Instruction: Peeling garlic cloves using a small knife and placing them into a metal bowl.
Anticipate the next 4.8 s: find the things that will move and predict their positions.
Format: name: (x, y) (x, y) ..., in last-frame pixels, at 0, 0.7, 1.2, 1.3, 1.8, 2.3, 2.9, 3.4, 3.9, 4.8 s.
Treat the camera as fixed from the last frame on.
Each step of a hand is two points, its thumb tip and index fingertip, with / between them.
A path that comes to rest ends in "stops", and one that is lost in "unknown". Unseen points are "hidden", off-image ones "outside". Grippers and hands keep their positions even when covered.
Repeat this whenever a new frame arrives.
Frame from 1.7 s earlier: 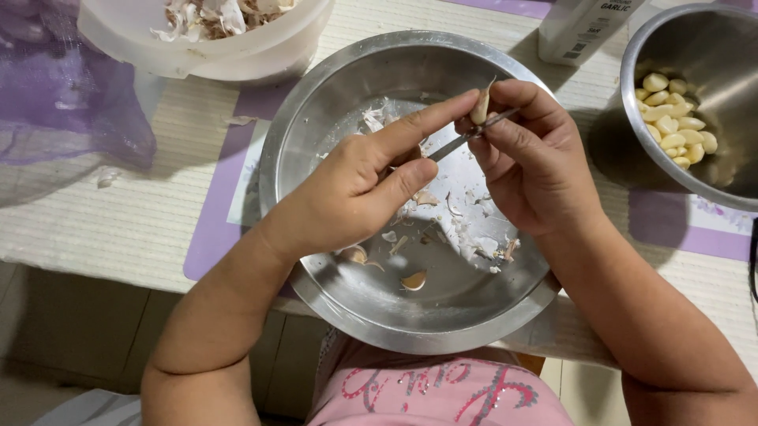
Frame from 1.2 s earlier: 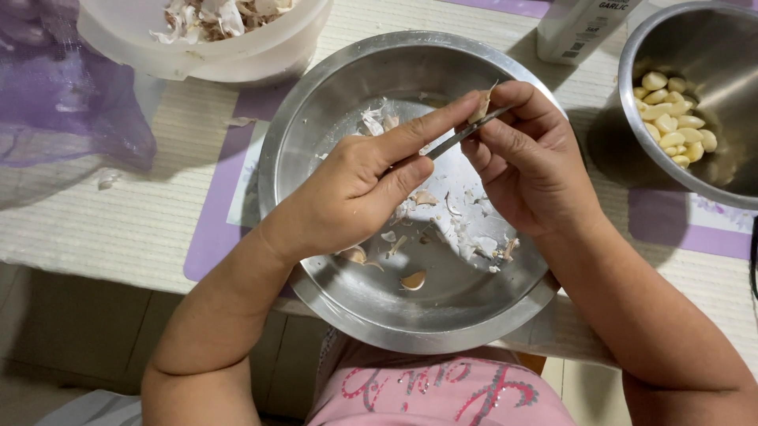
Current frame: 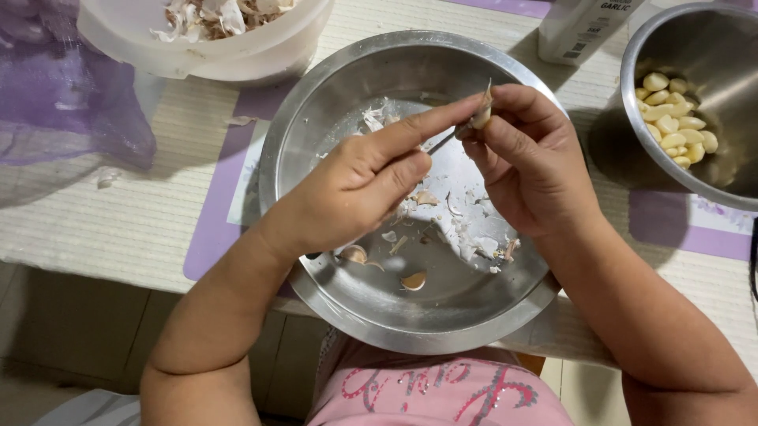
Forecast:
small paring knife: (441, 144) (451, 134) (450, 140) (454, 139) (440, 131) (438, 140) (428, 136) (419, 112) (413, 115) (432, 136)
garlic clove: (482, 112) (484, 104) (486, 102) (486, 101) (476, 110) (467, 110) (475, 114) (492, 90) hidden hidden
garlic clove: (413, 280) (413, 280) (413, 280) (413, 280) (413, 280) (413, 280) (413, 280) (413, 280) (413, 280) (447, 140)
left hand: (428, 159)/(467, 101) (432, 161)/(470, 102) (436, 166)/(469, 100) (435, 166)/(467, 103) (427, 151)/(462, 96) (424, 156)/(455, 91) (415, 149)/(456, 106) (405, 132)/(436, 75) (408, 134)/(425, 97) (420, 153)/(443, 104)
right hand: (491, 128)/(493, 99) (483, 128)/(497, 106) (489, 127)/(494, 91) (487, 128)/(492, 91) (484, 121)/(483, 99) (466, 130)/(480, 116) (472, 127)/(483, 103) (509, 98)/(503, 65) (613, 125)/(590, 99) (465, 145)/(455, 128)

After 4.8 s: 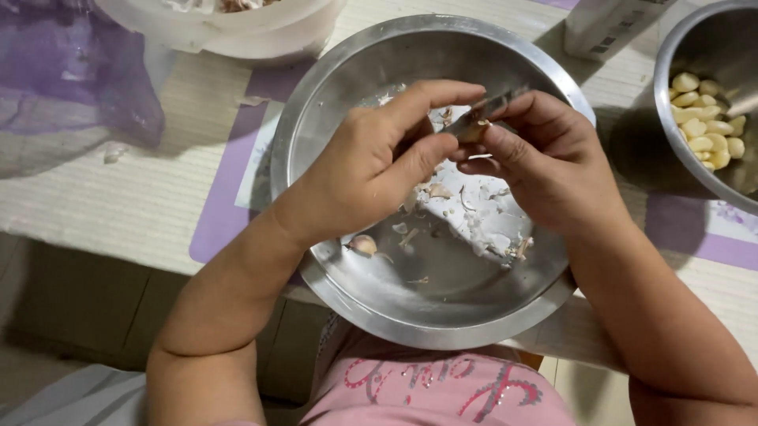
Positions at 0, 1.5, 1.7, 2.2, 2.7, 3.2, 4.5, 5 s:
small paring knife: (463, 124) (476, 137) (473, 138) (443, 99) (479, 145) (494, 143) (448, 100) (473, 137)
garlic clove: (476, 130) (495, 110) (489, 105) (506, 116) (505, 110) stops
left hand: (450, 141)/(478, 91) (462, 156)/(491, 119) (464, 156)/(492, 117) (439, 115)/(458, 69) (470, 169)/(504, 106) (465, 163)/(507, 119) (444, 119)/(469, 74) (463, 159)/(505, 91)
right hand: (493, 136)/(483, 118) (498, 138)/(497, 92) (506, 135)/(505, 97) (513, 126)/(512, 84) (514, 127)/(513, 80) (510, 133)/(515, 87) (513, 130)/(513, 82) (508, 134)/(513, 88)

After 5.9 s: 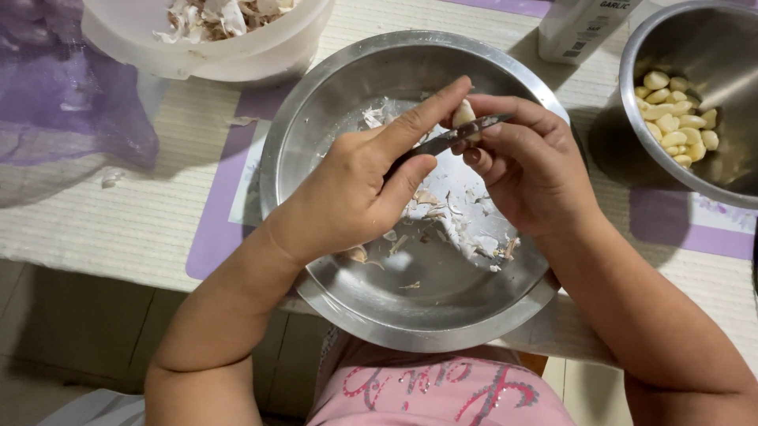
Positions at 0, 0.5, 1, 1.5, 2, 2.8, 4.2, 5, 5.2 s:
left hand: (430, 163)/(455, 87) (428, 161)/(453, 104) (427, 160)/(454, 102) (425, 154)/(450, 112) (424, 159)/(456, 113) (422, 151)/(454, 109) (434, 167)/(458, 117) (421, 150)/(454, 110) (425, 154)/(458, 115)
right hand: (486, 131)/(469, 103) (480, 132)/(473, 101) (483, 127)/(471, 95) (479, 124)/(463, 97) (483, 125)/(468, 89) (483, 130)/(480, 78) (464, 140)/(472, 110) (466, 131)/(474, 114) (461, 137)/(470, 110)

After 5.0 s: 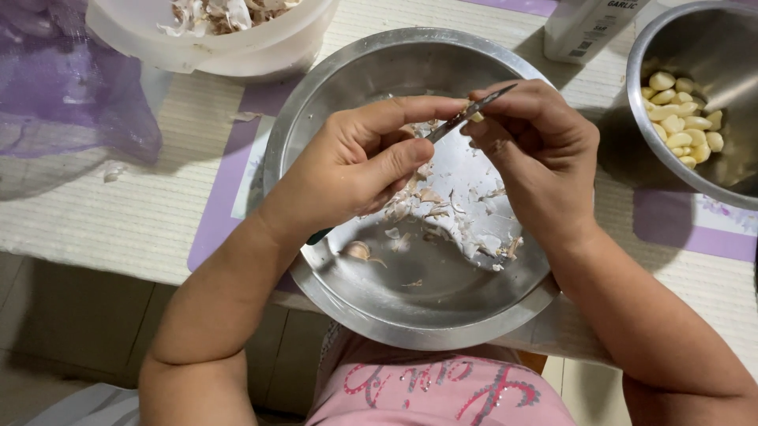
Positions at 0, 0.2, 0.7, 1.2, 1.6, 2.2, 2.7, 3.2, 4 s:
small paring knife: (441, 131) (444, 135) (438, 121) (425, 100) (447, 146) (434, 120) (435, 120) (448, 146) (457, 145)
garlic clove: (476, 116) (480, 118) (485, 112) (498, 96) (495, 96) (488, 113) (485, 114) (480, 110) (490, 119)
left hand: (430, 146)/(463, 106) (433, 151)/(467, 112) (431, 143)/(460, 96) (419, 126)/(440, 66) (439, 164)/(463, 100) (428, 145)/(459, 93) (429, 139)/(451, 86) (440, 166)/(464, 95) (443, 169)/(479, 118)
right hand: (474, 128)/(483, 111) (469, 134)/(478, 107) (493, 121)/(493, 100) (514, 94)/(501, 72) (509, 98)/(497, 68) (497, 116)/(483, 88) (503, 112)/(475, 76) (489, 134)/(484, 75) (481, 138)/(519, 58)

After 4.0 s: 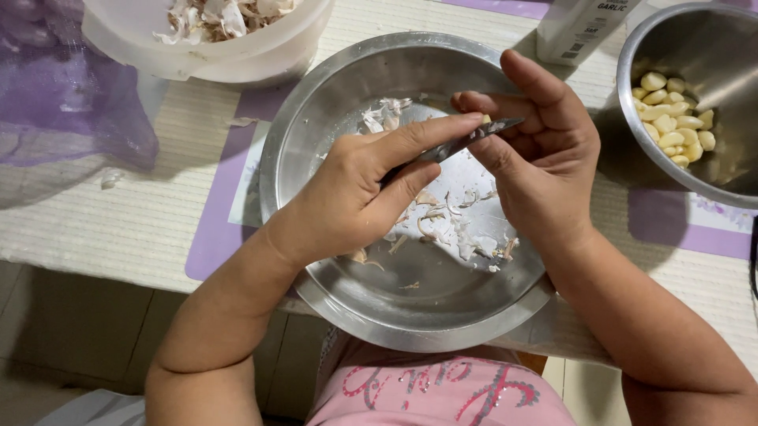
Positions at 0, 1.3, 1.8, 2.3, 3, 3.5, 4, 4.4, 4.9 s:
small paring knife: (450, 147) (422, 120) (400, 111) (396, 107) (424, 149) (439, 149) (429, 143) (375, 79) (424, 142)
garlic clove: (356, 256) (356, 256) (334, 262) (395, 188) (451, 116) (450, 115) (451, 119) (452, 136) (463, 112)
left hand: (438, 171)/(471, 120) (413, 142)/(438, 96) (403, 129)/(414, 76) (395, 127)/(410, 77) (422, 170)/(441, 111) (427, 171)/(444, 128) (417, 163)/(439, 122) (374, 108)/(382, 61) (423, 163)/(437, 113)

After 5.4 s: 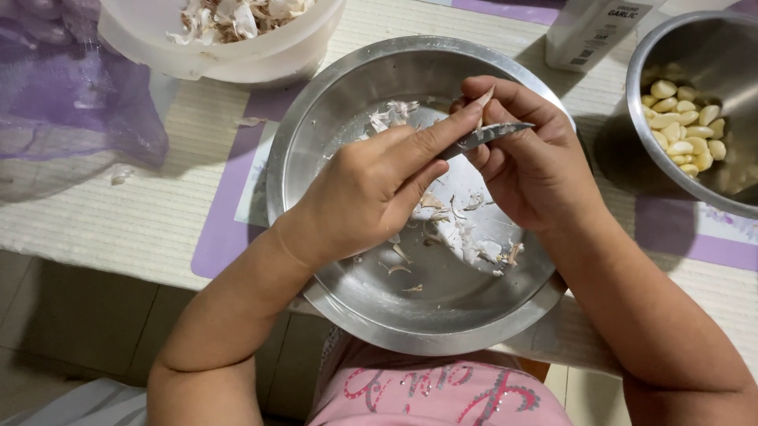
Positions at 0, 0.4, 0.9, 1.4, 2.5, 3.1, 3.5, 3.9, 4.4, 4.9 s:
small paring knife: (462, 144) (465, 138) (422, 116) (382, 68) (461, 133) (416, 108) (395, 76) (447, 137) stops
garlic clove: (480, 109) (478, 108) (467, 121) (470, 120) (484, 103) (480, 106) (486, 101) (475, 105) (473, 105) (469, 105)
left hand: (444, 168)/(469, 115) (430, 158)/(467, 117) (424, 138)/(450, 84) (382, 89)/(387, 31) (435, 158)/(467, 117) (418, 133)/(440, 78) (395, 104)/(401, 42) (436, 159)/(462, 102) stops
right hand: (493, 109)/(470, 88) (488, 110)/(467, 92) (480, 129)/(453, 84) (487, 120)/(473, 102) (492, 126)/(484, 74) (488, 123)/(485, 71) (485, 120)/(491, 70) (472, 133)/(481, 85) (472, 139)/(480, 92) (469, 140)/(477, 98)

